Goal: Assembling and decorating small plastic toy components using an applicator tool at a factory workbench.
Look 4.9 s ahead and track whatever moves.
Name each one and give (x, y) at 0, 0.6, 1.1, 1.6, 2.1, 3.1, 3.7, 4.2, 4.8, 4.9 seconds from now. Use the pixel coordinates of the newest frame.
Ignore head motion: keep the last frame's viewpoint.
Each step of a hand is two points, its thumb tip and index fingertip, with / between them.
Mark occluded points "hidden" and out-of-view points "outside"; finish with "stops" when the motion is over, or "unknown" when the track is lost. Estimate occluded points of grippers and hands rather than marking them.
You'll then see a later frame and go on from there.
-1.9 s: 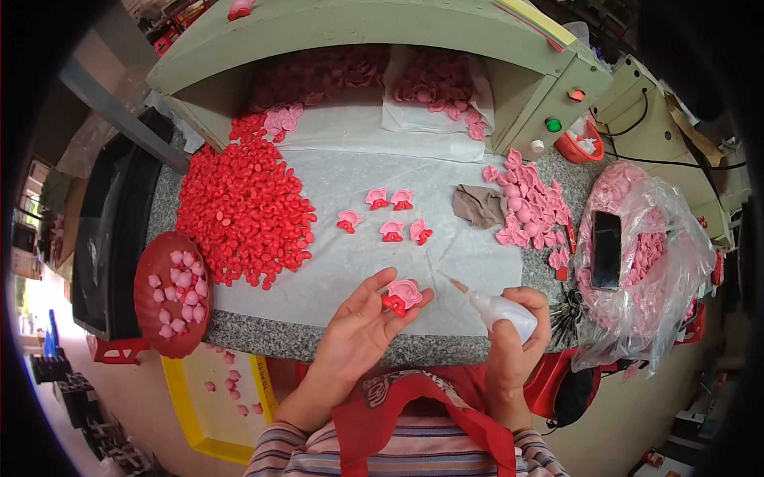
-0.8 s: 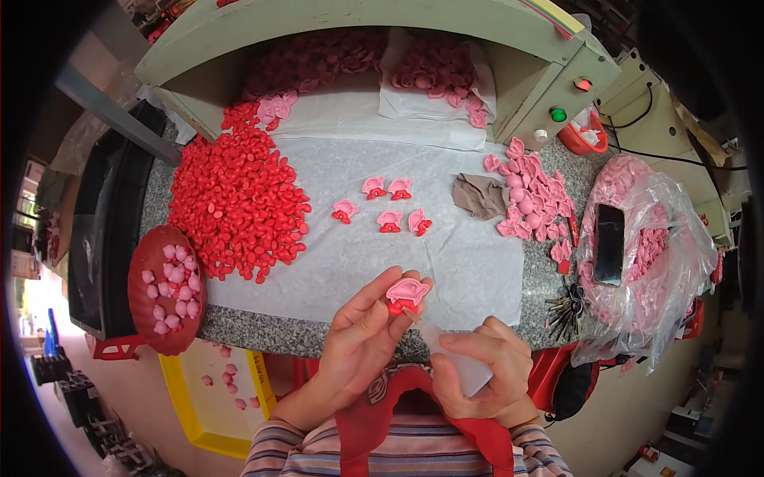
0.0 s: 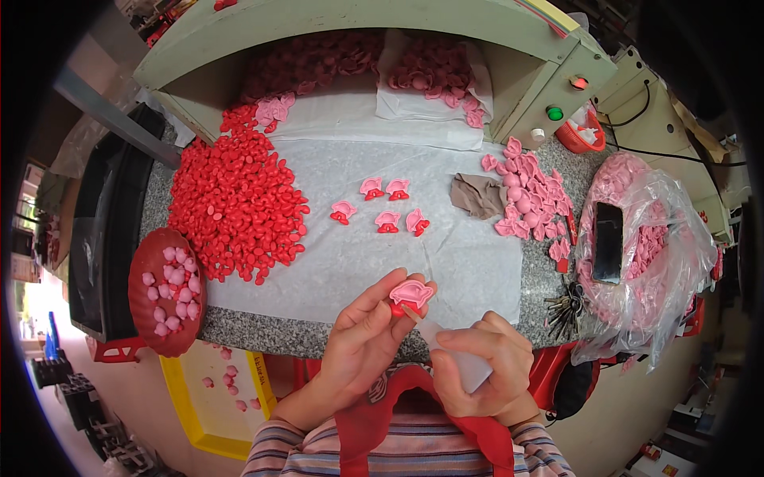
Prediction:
translucent glue bottle with needle tip: (458, 358) (457, 358) (464, 353) (474, 349) (479, 349) (468, 350) (457, 355) (450, 371) (490, 284) (526, 274)
pink toy half with red feet: (411, 297) (410, 298) (405, 299) (401, 299) (397, 299) (389, 295) (389, 294) (388, 294) (373, 283) (383, 282)
right hand: (441, 347)/(454, 335) (435, 350)/(449, 336) (441, 344)/(454, 328) (456, 336)/(474, 325) (463, 335)/(475, 325) (450, 336)/(461, 327) (440, 343)/(451, 334) (429, 358)/(441, 347) (481, 297)/(483, 272) (511, 271)/(523, 261)

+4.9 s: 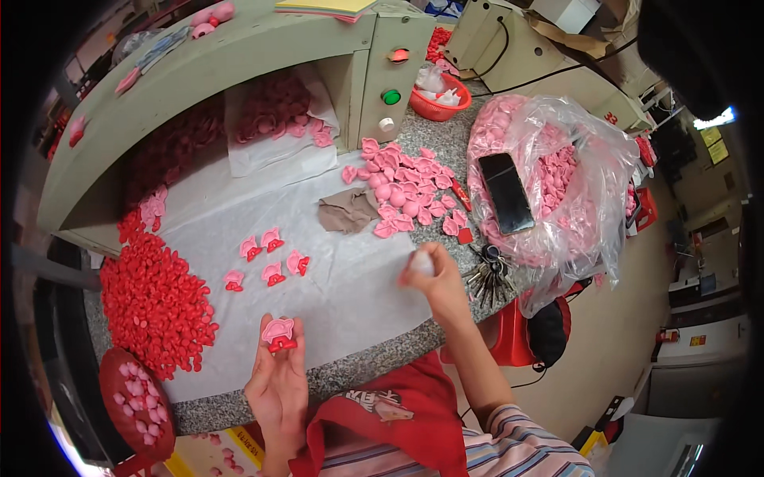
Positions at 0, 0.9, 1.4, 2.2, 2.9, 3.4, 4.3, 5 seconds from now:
translucent glue bottle with needle tip: (421, 265) (372, 377) (371, 377) (427, 220) (394, 295) (376, 333) (371, 365) (374, 384)
pink toy half with red feet: (279, 334) (306, 342) (306, 342) (339, 347) (311, 325) (317, 327) (315, 342) (316, 352)
pink rounded toy shell half: hidden hidden hidden (408, 212) (365, 294) (331, 326) (321, 339) (321, 351)
left hand: (258, 349)/(265, 315) (285, 360)/(290, 325) (284, 358)/(288, 324) (323, 342)/(331, 329) (285, 333)/(296, 307) (301, 340)/(303, 314) (316, 360)/(305, 334) (331, 367)/(315, 359)
right hand: (405, 269)/(413, 253) (355, 379)/(352, 357) (353, 378)/(351, 358) (414, 216)/(424, 206) (386, 296)/(369, 286) (338, 338)/(334, 317) (331, 352)/(324, 334) (339, 359)/(330, 351)

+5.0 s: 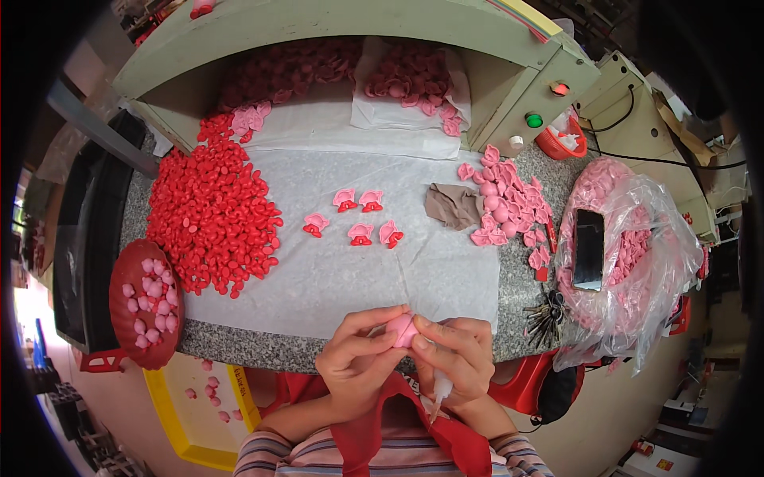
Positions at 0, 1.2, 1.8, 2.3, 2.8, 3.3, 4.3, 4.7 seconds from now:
translucent glue bottle with needle tip: (443, 382) (444, 390) (444, 380) (452, 337) (456, 328) (440, 314) (440, 300) (438, 301)
pink toy half with red feet: (398, 330) (397, 342) (393, 338) (388, 329) (395, 331) (384, 317) (396, 318) (397, 323)
pink rounded toy shell half: (403, 332) (400, 343) (395, 338) (389, 330) (396, 332) (381, 313) (394, 313) (395, 316)
left hand: (403, 351)/(398, 338) (404, 363)/(391, 357) (393, 355)/(379, 348) (368, 338)/(363, 325) (374, 337)/(373, 322) (378, 326)/(391, 304) (374, 306)/(408, 306) (374, 304)/(409, 308)
right hand: (413, 345)/(417, 336) (411, 364)/(412, 345) (395, 360)/(405, 345) (400, 344)/(411, 320) (408, 340)/(415, 325) (402, 324)/(398, 303) (407, 328)/(393, 290) (409, 334)/(392, 299)

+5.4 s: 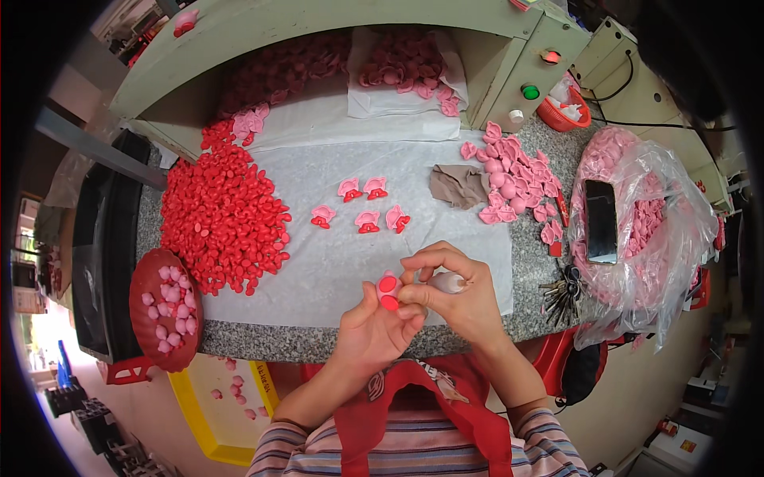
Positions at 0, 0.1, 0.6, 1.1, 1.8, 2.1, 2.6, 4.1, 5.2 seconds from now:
translucent glue bottle with needle tip: (445, 283) (449, 286) (438, 324) (442, 326) (437, 310) (434, 313) (446, 313) (446, 313) (454, 315)
pink toy half with red feet: (388, 292) (387, 290) (391, 300) (390, 311) (386, 280) (381, 276) (408, 304) (395, 309) (398, 311)
pink rounded toy shell half: (388, 287) (388, 288) (385, 299) (384, 313) (383, 285) (383, 280) (404, 306) (394, 309) (398, 312)
left hand: (356, 282)/(403, 278) (355, 280)/(398, 274) (364, 295)/(395, 282) (391, 333)/(389, 295) (355, 278)/(387, 265) (351, 275)/(386, 262) (383, 284)/(414, 293) (399, 325)/(389, 296) (412, 329)/(392, 298)
right hand: (404, 299)/(405, 268) (405, 297)/(411, 271) (395, 317)/(413, 295) (395, 324)/(410, 304) (390, 310)/(403, 289) (399, 300)/(410, 287) (408, 317)/(404, 287) (409, 317)/(408, 307) (413, 320)/(409, 312)

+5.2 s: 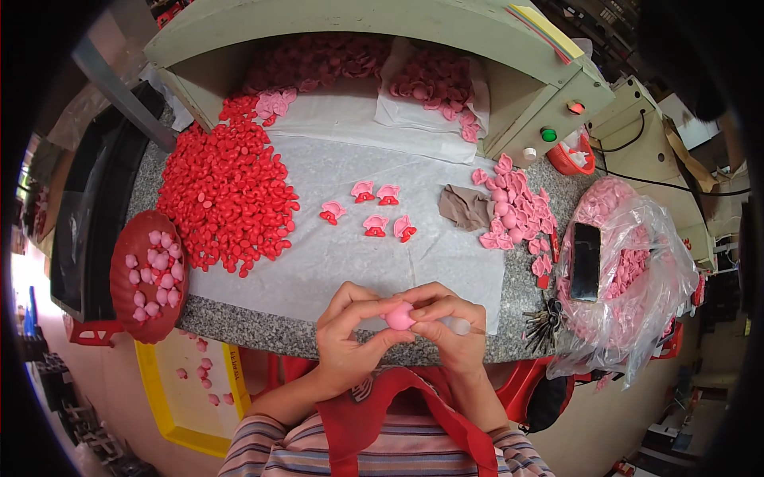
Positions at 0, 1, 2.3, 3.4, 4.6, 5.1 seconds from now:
translucent glue bottle with needle tip: (454, 326) (449, 334) (419, 318) (422, 271) (455, 361) (448, 358)
pink toy half with red feet: (403, 229) (403, 229) (403, 229) (390, 264) (394, 302) (394, 305)
left hand: (409, 334)/(397, 301) (403, 334)/(396, 300) (379, 307)/(381, 296) (296, 266)/(298, 244) (365, 294)/(391, 279) (363, 297)/(389, 283)
right hand: (414, 326)/(412, 317) (406, 331)/(418, 323) (408, 306)/(407, 303) (386, 280)/(397, 245) (439, 355)/(454, 336) (433, 351)/(444, 335)

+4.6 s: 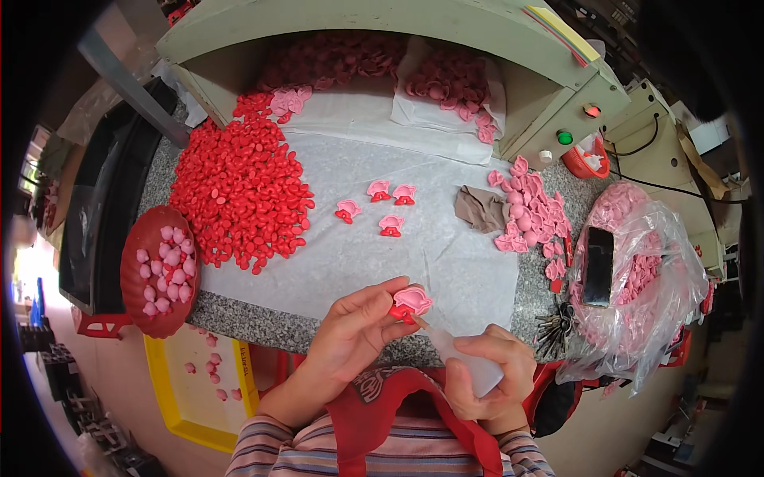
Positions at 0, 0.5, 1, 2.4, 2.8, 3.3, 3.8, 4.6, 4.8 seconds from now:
left hand: (380, 295)/(407, 279) (379, 297)/(404, 283) (378, 297)/(404, 281) (376, 302)/(396, 280) (374, 303)/(394, 282) (371, 306)/(390, 284) (370, 307)/(387, 284) (366, 300)/(379, 276) (365, 300)/(377, 274)
right hand: (453, 358)/(470, 339) (447, 353)/(460, 338) (440, 355)/(457, 339) (436, 357)/(453, 342) (441, 350)/(457, 336) (458, 346)/(470, 335) (463, 349)/(474, 337) (459, 344)/(476, 331) (456, 342)/(473, 329)

